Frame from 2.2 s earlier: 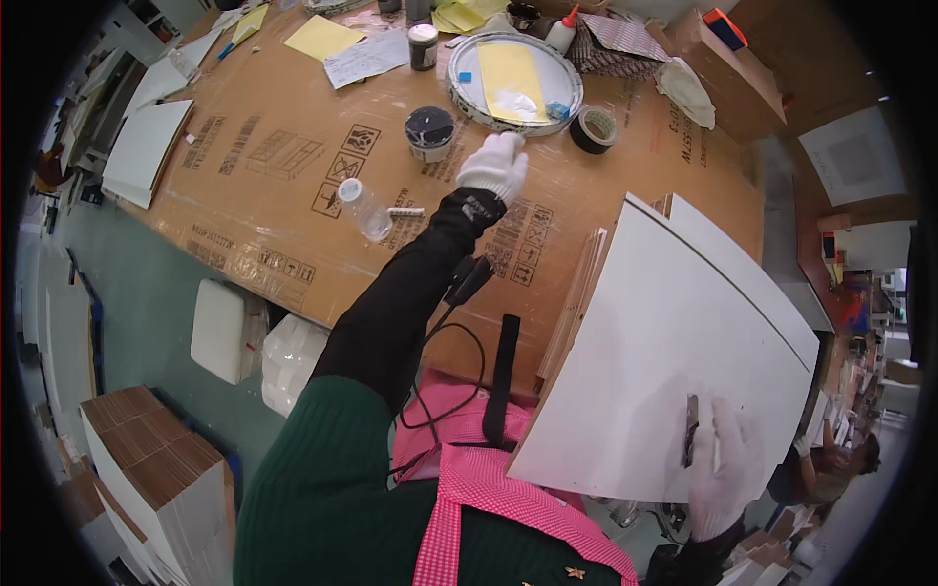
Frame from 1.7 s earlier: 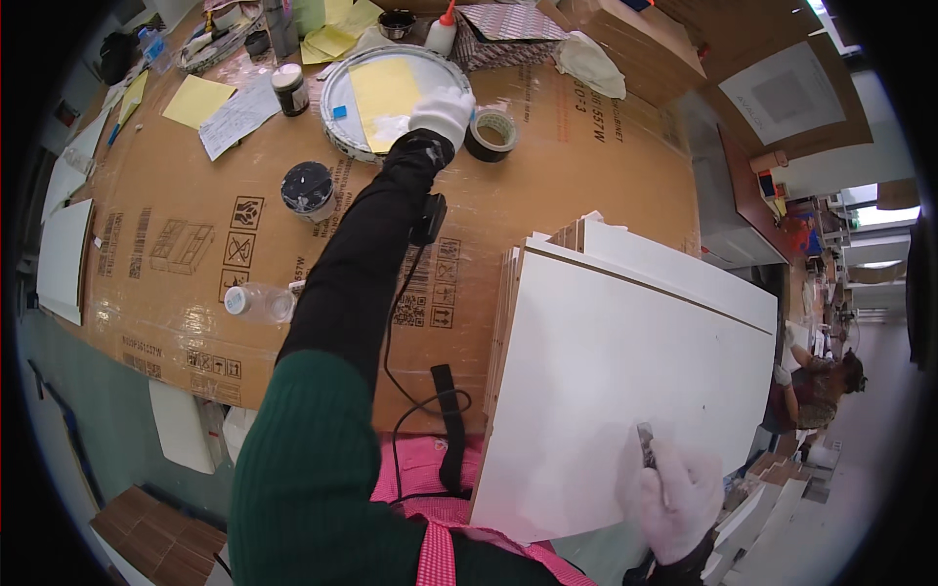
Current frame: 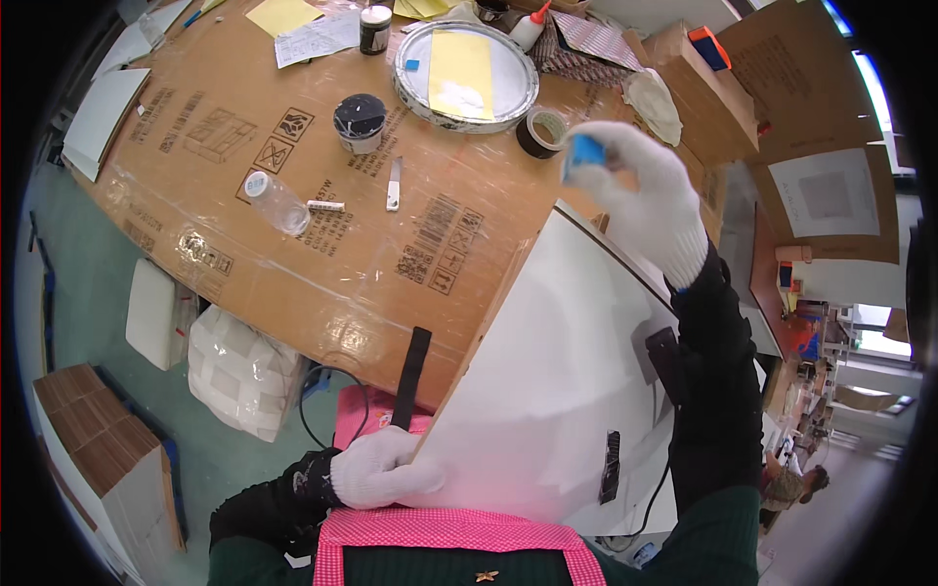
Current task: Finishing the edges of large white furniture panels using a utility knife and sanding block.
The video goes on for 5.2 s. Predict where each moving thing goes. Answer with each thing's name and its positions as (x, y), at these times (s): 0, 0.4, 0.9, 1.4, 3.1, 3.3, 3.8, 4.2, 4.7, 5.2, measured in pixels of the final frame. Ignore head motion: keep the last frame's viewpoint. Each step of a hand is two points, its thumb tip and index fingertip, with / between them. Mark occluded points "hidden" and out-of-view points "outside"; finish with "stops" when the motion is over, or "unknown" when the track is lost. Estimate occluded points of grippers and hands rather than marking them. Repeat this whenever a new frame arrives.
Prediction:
large white grooved panel: (572, 388) (567, 406) (562, 421) (568, 417) (574, 394) (630, 368) (603, 400) (593, 400) (574, 391) (570, 392)
blue sanding block: (583, 157) (551, 272) (510, 317) (523, 305) (658, 227) (442, 243) (761, 412) (745, 376) (729, 368) (734, 371)
left hand: (436, 473)/(433, 479) (446, 465)/(463, 460) (447, 468)/(471, 460) (452, 467)/(470, 459) (452, 406)/(456, 347) (382, 375)/(394, 339) (360, 348)/(378, 324) (353, 387)/(325, 336) (333, 368)/(319, 338) (317, 363)/(310, 338)
right hand: (585, 170)/(581, 134) (547, 284)/(510, 240) (484, 352)/(446, 332) (490, 338)/(454, 311) (730, 271)/(691, 247) (586, 365)/(592, 325) (780, 419)/(778, 410) (766, 403)/(766, 392) stops

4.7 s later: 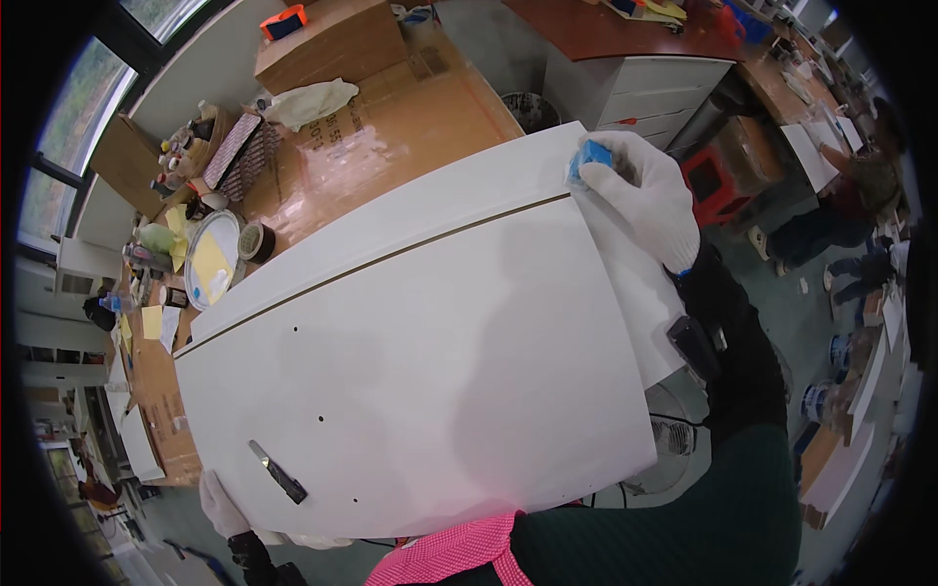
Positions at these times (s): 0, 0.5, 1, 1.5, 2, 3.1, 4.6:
large white grooved panel: (403, 381) (407, 384) (416, 387) (417, 383) (410, 380) (405, 338) (394, 350)
blue sanding block: (589, 163) (594, 158) (526, 158) (592, 149) (585, 155) (676, 461) (520, 519)
left hand: (206, 473)/(214, 465) (205, 475)/(213, 467) (206, 476)/(215, 467) (208, 475)/(215, 464) (206, 475)/(215, 467) (195, 459)/(198, 449) (202, 458)/(213, 440)
right hand: (591, 170)/(591, 147) (596, 164)/(596, 141) (529, 157)/(532, 139) (590, 156)/(594, 138) (585, 162)/(586, 139) (671, 473)/(680, 445) (505, 513)/(536, 513)

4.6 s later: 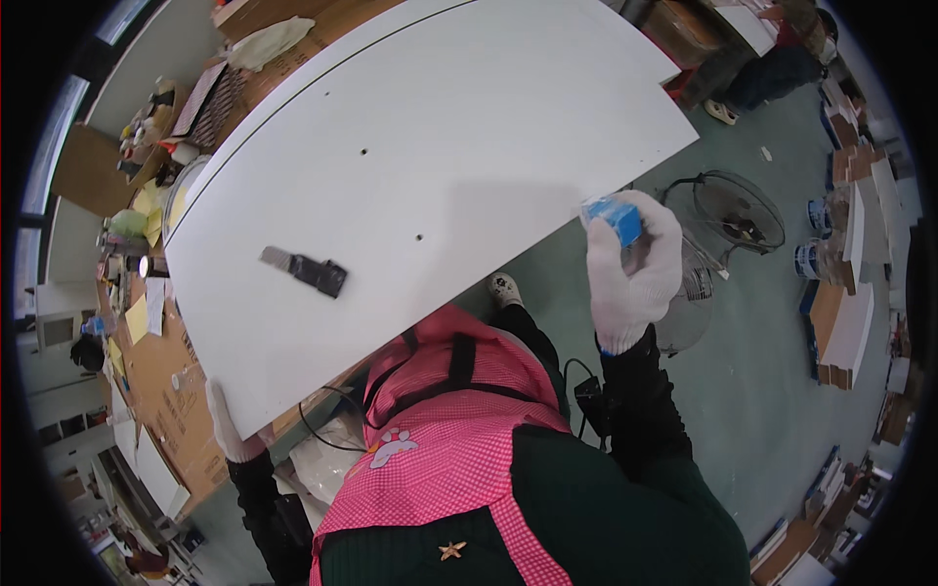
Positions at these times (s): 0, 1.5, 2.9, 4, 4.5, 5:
large white grooved panel: (403, 190) (383, 194) (342, 203) stops
black utility knife: (306, 271) (306, 271) (242, 404) (262, 414) (276, 421) (239, 417)
blue sanding block: (613, 221) (266, 483) (271, 453) stops
left hand: (203, 390)/(215, 369) (214, 348)/(262, 331) (242, 412)/(275, 421) (242, 410)/(278, 412) (242, 409)/(278, 427) (239, 402)/(276, 415)
right hand: (594, 223)/(625, 201) (263, 487)/(258, 471) (256, 384)/(235, 380) (274, 393)/(252, 400) (281, 393)/(265, 403) (253, 388)/(232, 387)

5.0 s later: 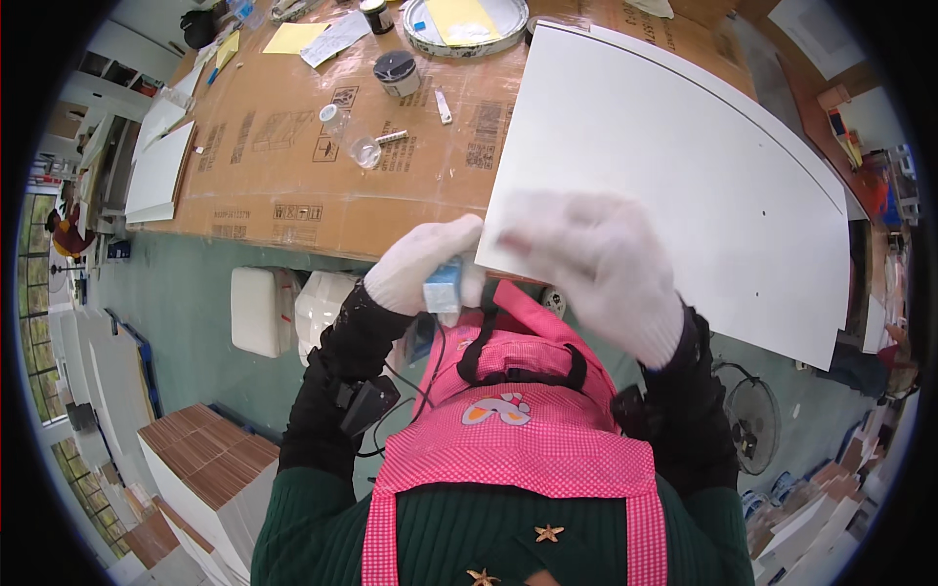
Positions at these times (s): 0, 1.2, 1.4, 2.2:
large white grooved panel: (682, 183) (707, 212) stops
black utility knife: (522, 243) hidden hidden (835, 393)
blue sanding block: (443, 287) (391, 234) (380, 238) (333, 255)
left hand: (469, 214)/(492, 264) (409, 194)/(432, 176) (397, 223)/(414, 214) (350, 228)/(357, 189)
right hand: (568, 238)/(549, 213) (596, 189)/(609, 156) (383, 246)/(380, 223) (831, 381)/(842, 369)

